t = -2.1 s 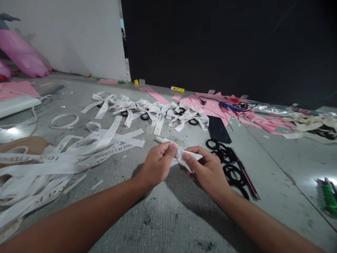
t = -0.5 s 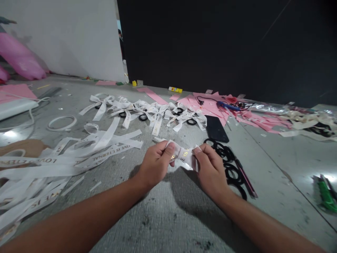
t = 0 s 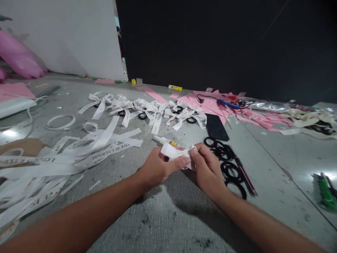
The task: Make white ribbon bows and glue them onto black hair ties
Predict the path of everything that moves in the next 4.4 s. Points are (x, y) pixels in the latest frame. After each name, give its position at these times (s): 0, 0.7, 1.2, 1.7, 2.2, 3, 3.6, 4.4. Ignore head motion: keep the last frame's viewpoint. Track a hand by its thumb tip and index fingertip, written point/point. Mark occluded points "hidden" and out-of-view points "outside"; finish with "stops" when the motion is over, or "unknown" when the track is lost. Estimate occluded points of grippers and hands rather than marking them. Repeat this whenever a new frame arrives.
left hand: (190, 156)/(188, 157) (175, 141)/(183, 149) (166, 133)/(173, 143) (180, 144)/(180, 142) (182, 148)/(182, 148) (165, 133)/(170, 147) (180, 147)/(178, 145) (181, 151)/(175, 140)
right hand: (192, 149)/(192, 160) (190, 147)/(192, 161) (192, 147)/(192, 160) (192, 147)/(190, 155) (190, 147)/(190, 161) (189, 149)/(187, 159) (181, 154)/(188, 146) (182, 152)/(178, 150)

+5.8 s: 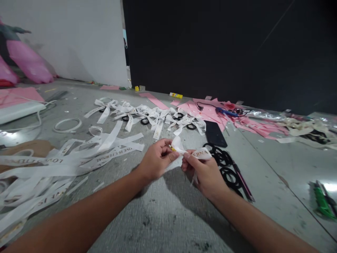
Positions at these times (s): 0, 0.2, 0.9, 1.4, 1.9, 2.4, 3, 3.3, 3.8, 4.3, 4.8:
white printed ribbon bow: (185, 153) (185, 152) (181, 151) (178, 153) (181, 155) (175, 155) (181, 150) (181, 151) (181, 152) (182, 151) (187, 155)
left hand: (182, 154)/(178, 148) (182, 155)/(181, 149) (181, 153)/(182, 155) (179, 150)/(177, 151) (183, 157)/(181, 152) (168, 139)/(172, 149) (178, 148)/(176, 159) (181, 149)/(184, 163) (180, 151)/(182, 155) (186, 159)/(186, 151) (183, 160)/(190, 163)
right hand: (183, 153)/(183, 155) (186, 150)/(186, 153) (184, 153)/(184, 146) (179, 159)/(185, 148) (184, 153)/(188, 169) (183, 159)/(184, 174) (189, 151)/(187, 163) (187, 150)/(184, 160) (193, 149)/(193, 154) (182, 157)/(178, 149) (191, 148)/(187, 153)

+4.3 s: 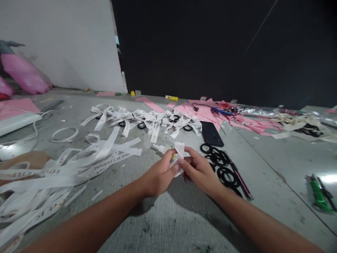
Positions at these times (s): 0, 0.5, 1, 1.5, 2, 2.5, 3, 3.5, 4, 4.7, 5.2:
white printed ribbon bow: (179, 155) (184, 158) (183, 164) (182, 162) (172, 153) (175, 158) (178, 156) (177, 158) (177, 158) (172, 157) (176, 160)
left hand: (183, 162)/(183, 153) (180, 163)/(188, 166) (190, 178)/(181, 142) (181, 167)/(179, 175) (171, 153)/(171, 164) (171, 150)/(175, 154) (178, 159)/(175, 149) (174, 151)/(174, 159) (179, 158)/(179, 159) (174, 151)/(173, 158) (176, 153)/(180, 158)
right hand: (179, 160)/(175, 153) (187, 151)/(184, 155) (182, 165)/(175, 166) (183, 159)/(178, 163) (184, 156)/(179, 155) (184, 154)/(187, 146) (180, 157)/(180, 154) (181, 159)/(184, 160) (179, 159)/(179, 162) (178, 160)/(177, 160) (175, 162)/(173, 169)

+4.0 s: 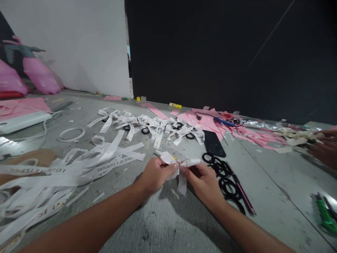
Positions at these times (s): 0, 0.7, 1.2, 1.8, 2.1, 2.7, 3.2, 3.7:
white printed ribbon bow: (180, 165) (175, 164) (178, 167) (179, 166) (171, 160) (177, 167) (179, 166) (184, 170)
left hand: (182, 165)/(182, 166) (177, 158)/(176, 165) (180, 160)/(182, 165) (184, 165)/(183, 165) (171, 152)/(171, 156) (183, 165)/(179, 160) (182, 167)/(177, 177) (182, 173)/(174, 186)
right hand: (182, 167)/(182, 169) (181, 167)/(180, 167) (178, 169)/(175, 176) (178, 171)/(176, 182) (176, 173)/(174, 171) (182, 167)/(178, 167) (185, 166)/(182, 170) (185, 166)/(186, 178)

